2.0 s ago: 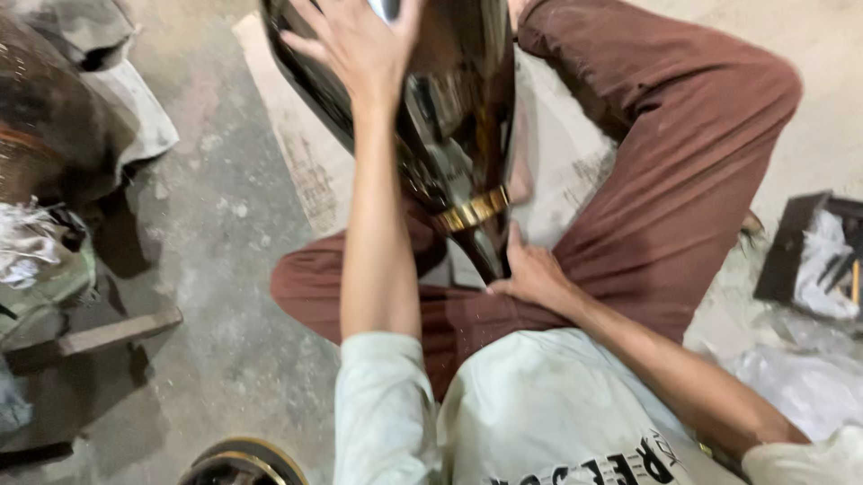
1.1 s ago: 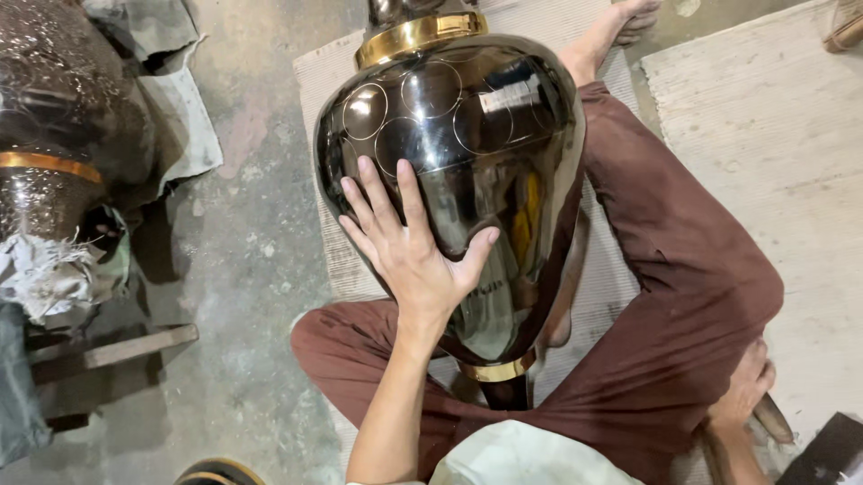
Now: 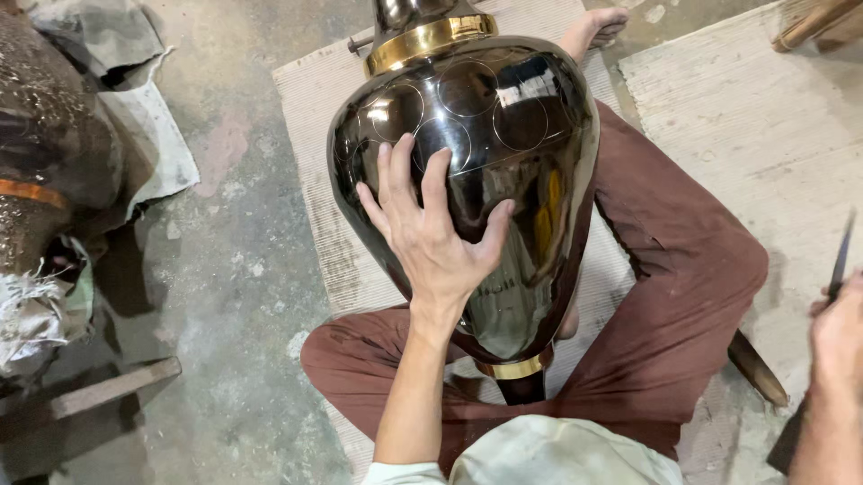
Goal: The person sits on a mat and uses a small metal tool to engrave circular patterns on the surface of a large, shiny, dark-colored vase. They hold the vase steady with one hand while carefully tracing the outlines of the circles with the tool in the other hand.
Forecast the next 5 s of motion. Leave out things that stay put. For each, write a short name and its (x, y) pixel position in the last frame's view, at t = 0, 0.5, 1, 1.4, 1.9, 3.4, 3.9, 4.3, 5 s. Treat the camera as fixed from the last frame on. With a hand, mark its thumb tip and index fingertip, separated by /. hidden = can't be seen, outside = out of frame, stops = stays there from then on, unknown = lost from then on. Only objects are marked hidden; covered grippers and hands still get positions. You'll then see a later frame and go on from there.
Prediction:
dark metal two-pronged divider: (839, 273) (595, 198) (593, 201) (588, 194) (581, 188) hidden (561, 180) (566, 183) (536, 164)
left hand: (504, 205)/(441, 151) (531, 213)/(508, 190) (539, 215)/(540, 173) (540, 217)/(544, 175) (541, 220)/(545, 179) (538, 217)/(532, 189) (534, 215)/(537, 177) (533, 214)/(536, 176) (535, 218)/(528, 183)
right hand: (836, 269)/(836, 267) (604, 201)/(601, 175) (594, 227)/(597, 180) (596, 226)/(593, 178) (602, 224)/(598, 173) (576, 192)/(563, 167) (573, 211)/(573, 160) (575, 213)/(576, 161) (579, 188)/(563, 157)

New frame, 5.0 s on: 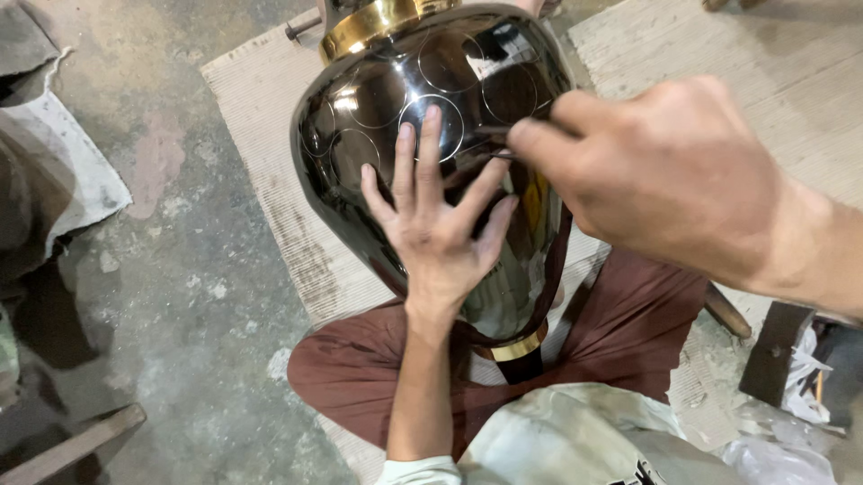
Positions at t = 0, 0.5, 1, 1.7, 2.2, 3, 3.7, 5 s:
dark metal two-pronged divider: (519, 140) (536, 123) (556, 149) (556, 151) (561, 146) (546, 120) (559, 145) hidden
left hand: (509, 196)/(499, 161) (462, 154)/(384, 65) (509, 159)/(419, 74) (512, 160)/(429, 79) (512, 160)/(430, 76) (494, 156)/(410, 36) (517, 150)/(427, 57) (494, 178)/(425, 52)
right hand: (558, 160)/(539, 131) (592, 133)/(514, 117) (572, 179)/(555, 131) (566, 181)/(557, 128) (568, 170)/(561, 126) (610, 115)/(540, 103) (584, 177)/(558, 131) (601, 131)/(521, 127)

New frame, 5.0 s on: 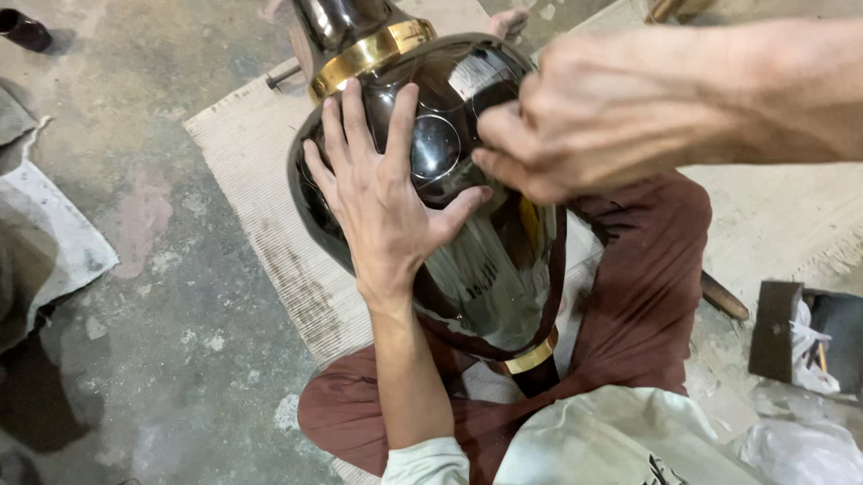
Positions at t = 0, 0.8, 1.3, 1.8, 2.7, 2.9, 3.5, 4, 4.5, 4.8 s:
large glossy dark vase with gold bands: (437, 179) (439, 166) (435, 173) (439, 173) (431, 179) (432, 182) (426, 183) (410, 191) stops
dark metal two-pronged divider: hidden (513, 145) (536, 143) (491, 138) (497, 183) (507, 184) (537, 128) (556, 92) (529, 115) (551, 123)
left hand: (482, 195)/(405, 84) (498, 175)/(410, 62) (516, 130)/(516, 127) (414, 113)/(397, 43) (403, 134)/(391, 58) (402, 141)/(390, 64) (386, 161)/(365, 75) (297, 227)/(239, 187) (266, 238)/(249, 195) (265, 218)/(258, 188)
right hand: (577, 139)/(502, 144) (531, 155)/(568, 163) (517, 123)/(541, 118) (507, 129)/(499, 125) (549, 212)/(514, 151) (551, 196)/(512, 156) (496, 181)/(489, 173) (538, 112)/(532, 114) (519, 129)/(523, 134) (529, 136)/(529, 148)

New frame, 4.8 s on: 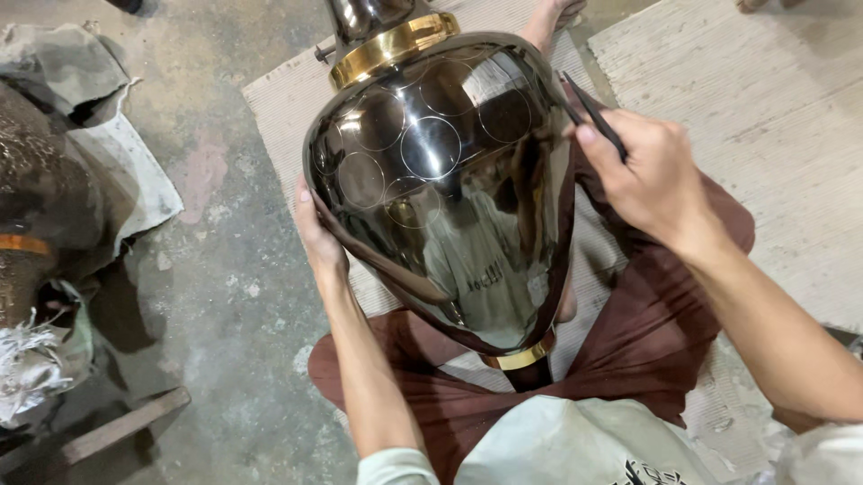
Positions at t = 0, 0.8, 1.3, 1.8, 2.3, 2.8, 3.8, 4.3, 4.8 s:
dark metal two-pronged divider: (595, 119) (573, 171) (569, 164) (568, 160) (533, 147) (514, 150) (519, 147) (528, 154) (547, 152)
left hand: (304, 187)/(305, 155) (515, 170)/(413, 101) (511, 166)/(411, 103) (513, 165)/(410, 103) (517, 157)/(399, 99) (508, 161)/(400, 100) unknown
right hand: (566, 132)/(569, 143) (582, 198)/(568, 149) (571, 193)/(563, 144) (566, 192)/(568, 137) (569, 160)/(550, 128) (581, 167)/(536, 137) (574, 156)/(546, 135) (562, 171)/(542, 136) (562, 174)/(547, 134)

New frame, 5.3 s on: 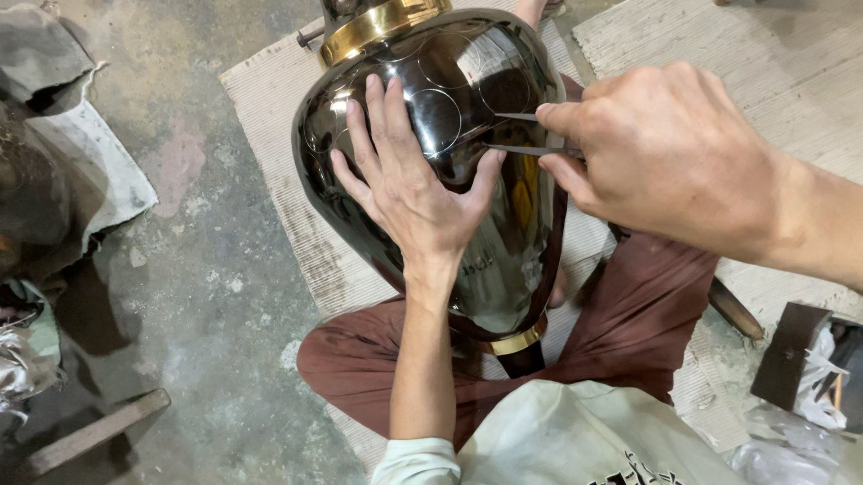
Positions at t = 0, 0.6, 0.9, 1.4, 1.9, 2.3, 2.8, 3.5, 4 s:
dark metal two-pronged divider: (545, 137) (548, 132) (550, 130) (543, 148) (547, 121) (531, 124) (543, 149) (568, 135) (586, 125)
left hand: (499, 155)/(391, 85) (412, 143)/(379, 56) (415, 136)/(382, 48) (459, 113)/(422, 42) (542, 133)/(524, 124) (455, 92)/(421, 13) (438, 101)/(419, 15) (425, 119)/(407, 27) (474, 132)/(387, 44)
right hand: (553, 161)/(550, 122) (562, 129)/(534, 108) (602, 145)/(545, 92) (540, 134)/(566, 159) (569, 122)/(560, 100) (568, 114)/(541, 107) (606, 170)/(543, 150) (603, 130)/(553, 127) (601, 157)/(571, 105)

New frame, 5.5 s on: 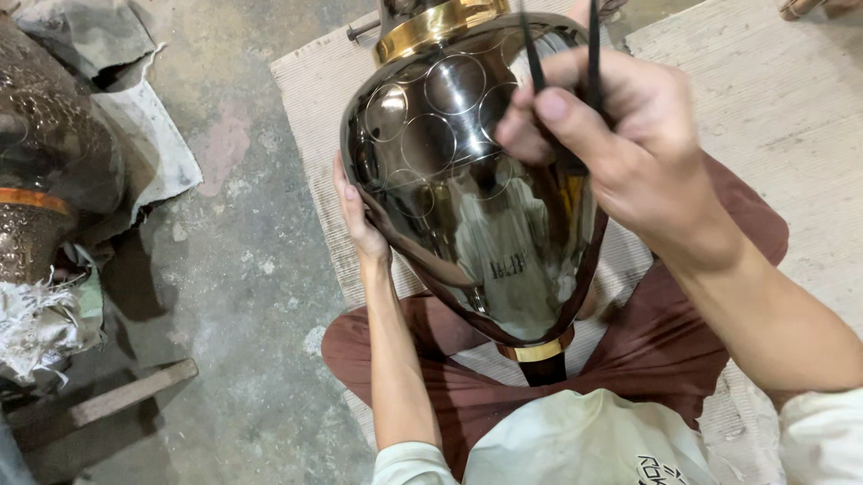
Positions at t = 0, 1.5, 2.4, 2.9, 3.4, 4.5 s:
dark metal two-pronged divider: (569, 92) (591, 88) (605, 158) (587, 161) (579, 162) (527, 141)
left hand: (348, 186)/(338, 151) (358, 188)/(333, 161) (540, 162)/(422, 80) (527, 168)/(412, 92) (526, 168)/(409, 93) (533, 163)/(414, 89)
right hand: (544, 102)/(523, 107) (580, 77)/(553, 86) (604, 195)/(594, 139) (587, 195)/(580, 141) (579, 200)/(573, 142) (584, 153)/(569, 134)

